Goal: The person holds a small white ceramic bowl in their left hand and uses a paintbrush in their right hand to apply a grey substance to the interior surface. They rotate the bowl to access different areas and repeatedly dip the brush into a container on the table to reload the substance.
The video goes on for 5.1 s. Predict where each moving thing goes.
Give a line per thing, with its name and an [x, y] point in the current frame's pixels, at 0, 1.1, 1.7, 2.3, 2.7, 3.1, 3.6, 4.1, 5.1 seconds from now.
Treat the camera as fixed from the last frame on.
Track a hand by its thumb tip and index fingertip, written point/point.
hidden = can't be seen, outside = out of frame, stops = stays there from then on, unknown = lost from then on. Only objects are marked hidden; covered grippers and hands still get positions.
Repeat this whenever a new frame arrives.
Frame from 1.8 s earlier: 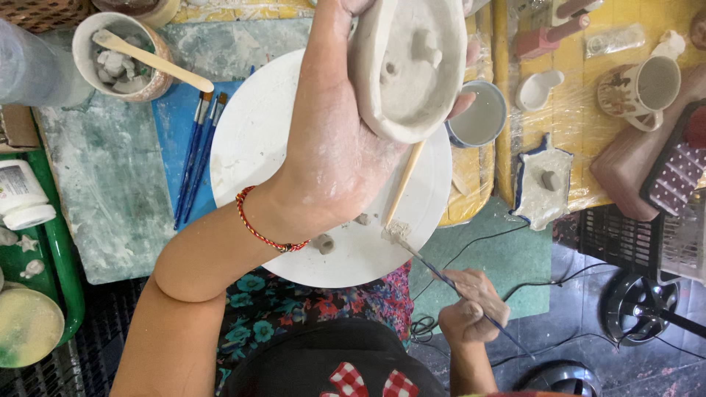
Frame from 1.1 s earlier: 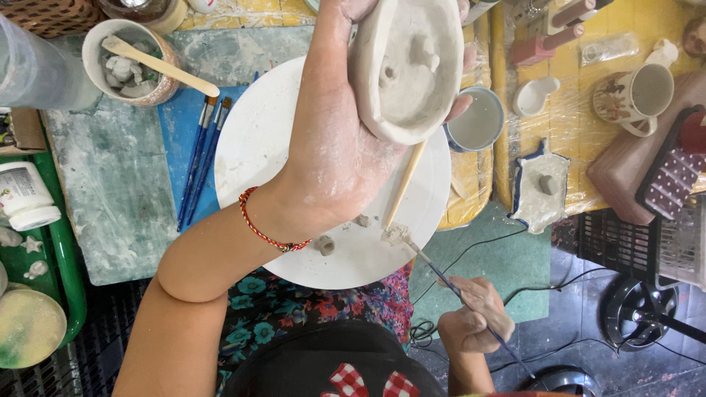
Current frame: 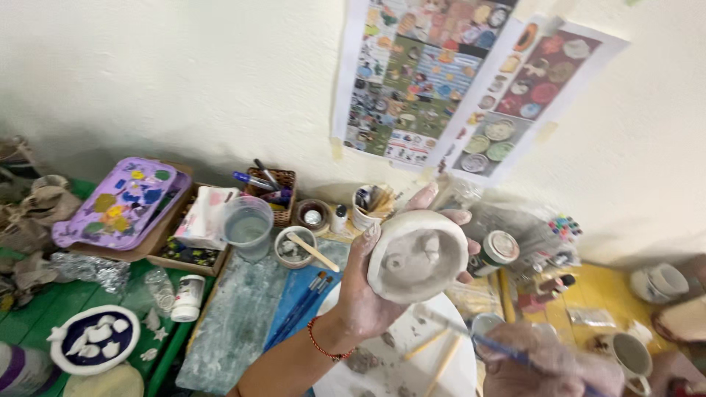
small white-grey clay bowl: [417, 257] [420, 258] [423, 251] [439, 263] [428, 243] [440, 243] [440, 262] [423, 213] [429, 228]
blue-handled paintbrush: [510, 352] [540, 282] [538, 277] [654, 245] [519, 244] [563, 276] [639, 245] [587, 261] [520, 258]
left hand: [374, 222]/[435, 187] [381, 202]/[435, 210] [387, 198]/[448, 205] [410, 210]/[457, 220] [397, 195]/[447, 197] [406, 195]/[459, 193] [420, 205]/[478, 218] [378, 162]/[457, 159] [388, 178]/[462, 180]
right hand: [553, 390]/[540, 362] [589, 289]/[563, 274] [593, 292]/[575, 274] [571, 264]/[589, 270] [441, 263]/[480, 272] [465, 262]/[515, 278] [610, 299]/[589, 277] [579, 259]/[580, 255] [519, 239]/[528, 250]

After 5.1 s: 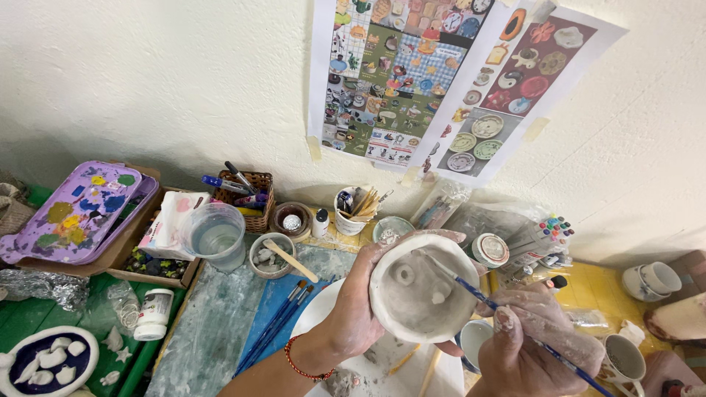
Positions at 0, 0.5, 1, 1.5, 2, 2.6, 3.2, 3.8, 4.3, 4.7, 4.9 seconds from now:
blue-handled paintbrush: [515, 324] [500, 327] [506, 335] [533, 324] [508, 324] [530, 331] [554, 331] [535, 328] [524, 332] [545, 332] [534, 337]
right hand: [513, 305]/[523, 316] [498, 310]/[498, 319] [500, 324]/[501, 320] [514, 299]/[538, 310] [503, 304]/[497, 317] [523, 299]/[548, 314] [547, 304]/[560, 321] [504, 296]/[527, 307] [517, 306]/[551, 321] [528, 311]/[562, 320] [506, 313]/[539, 320]

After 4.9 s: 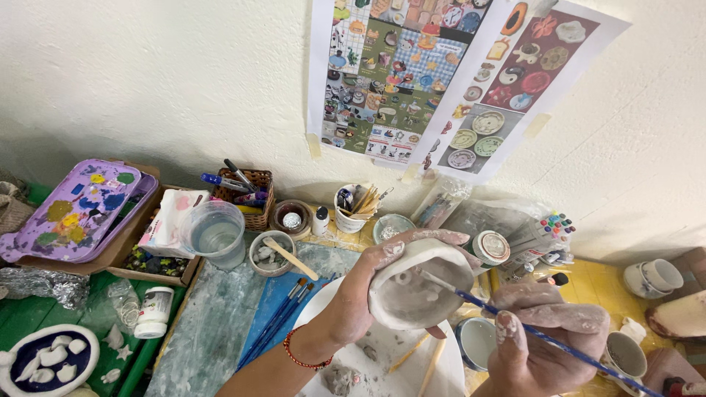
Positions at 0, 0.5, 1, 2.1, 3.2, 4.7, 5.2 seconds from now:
small white-grey clay bowl: [421, 285] [420, 284] [422, 292] [426, 288] [416, 282] [412, 274] [411, 274]
blue-handled paintbrush: [536, 333] [553, 333] [545, 328] [518, 340] [515, 334] [499, 326] [496, 332]
left hand: [392, 238]/[459, 239] [390, 238]/[457, 239] [396, 233]/[465, 255] [408, 242]/[464, 252] [390, 232]/[449, 244] [384, 223]/[448, 233] [381, 225]/[445, 231]
right hand: [508, 309]/[541, 317] [541, 306]/[567, 319] [523, 303]/[546, 312] [503, 320]/[517, 333] [495, 316]/[523, 325] [479, 306]/[506, 309] [481, 321]/[506, 318]

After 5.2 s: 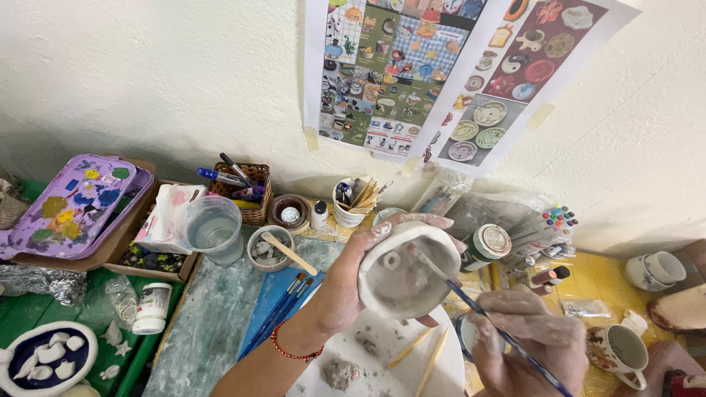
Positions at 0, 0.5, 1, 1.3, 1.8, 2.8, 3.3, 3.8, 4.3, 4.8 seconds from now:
small white-grey clay bowl: [409, 270] [407, 275] [416, 289] [416, 283] [411, 273] [402, 258] [403, 262] [401, 252] [439, 295] [466, 301]
blue-handled paintbrush: [496, 328] [510, 333] [519, 328] [502, 328] [505, 330] [527, 320] [502, 315] [544, 350] outside outside
left hand: [378, 220]/[444, 225] [379, 220]/[449, 235] [389, 237]/[440, 242] [388, 233]/[440, 235] [383, 222]/[450, 231] [368, 214]/[433, 215] [369, 219]/[432, 216] [373, 212]/[425, 214] [432, 265]/[464, 268] [456, 276]/[485, 277]
right hand: [481, 316]/[507, 313] [510, 323]/[522, 332] [496, 306]/[519, 307] [483, 305]/[491, 308] [504, 317]/[502, 326] [511, 300]/[536, 308] [478, 293]/[503, 295] [539, 328]/[545, 333] outside outside

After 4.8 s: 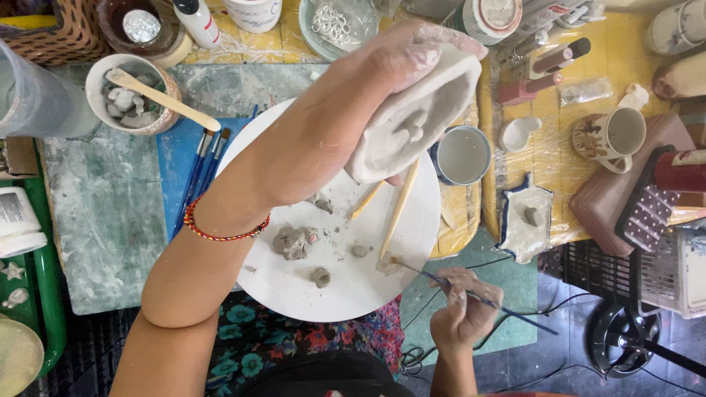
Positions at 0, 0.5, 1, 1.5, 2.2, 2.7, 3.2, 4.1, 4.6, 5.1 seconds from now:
small white-grey clay bowl: [417, 114] [412, 112] [384, 69] [162, 111] [207, 73] [225, 84] [220, 78] [207, 76] [193, 75] [167, 47]
blue-handled paintbrush: [474, 297] [481, 299] [545, 271] [540, 193] [557, 107] [543, 130] [507, 135] [478, 149] [448, 155] [478, 155]
left hand: [396, 65]/[456, 58] [395, 55]/[457, 61] outside unknown
right hand: [462, 288]/[468, 281] [470, 288]/[473, 282] [553, 285]/[556, 270] [522, 198]/[542, 190] [531, 69]/[534, 82] [523, 87]/[524, 95] [508, 102]/[537, 102] [470, 120]/[443, 124] [456, 121]/[437, 126] [499, 130]/[475, 146]

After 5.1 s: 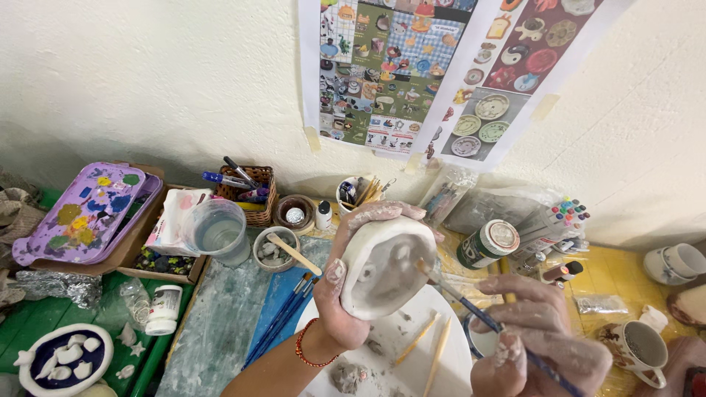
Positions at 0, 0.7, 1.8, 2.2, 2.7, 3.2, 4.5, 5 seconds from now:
small white-grey clay bowl: [387, 268] [395, 268] [400, 269] [397, 267] [447, 291] [466, 307] [445, 292] [427, 321]
blue-handled paintbrush: [507, 335] [494, 319] [483, 323] [470, 339] outside outside outside outside
left hand: [335, 256]/[395, 219] [344, 246]/[408, 215] [377, 282]/[400, 220] [377, 285]/[398, 215] [425, 265]/[462, 254] [446, 276]/[486, 275] [414, 261]/[455, 249] [391, 355]/[397, 271]
right hand: [514, 321]/[506, 331] [491, 297]/[477, 308] [482, 309]/[481, 318] [470, 328]/[469, 344] outside outside outside outside

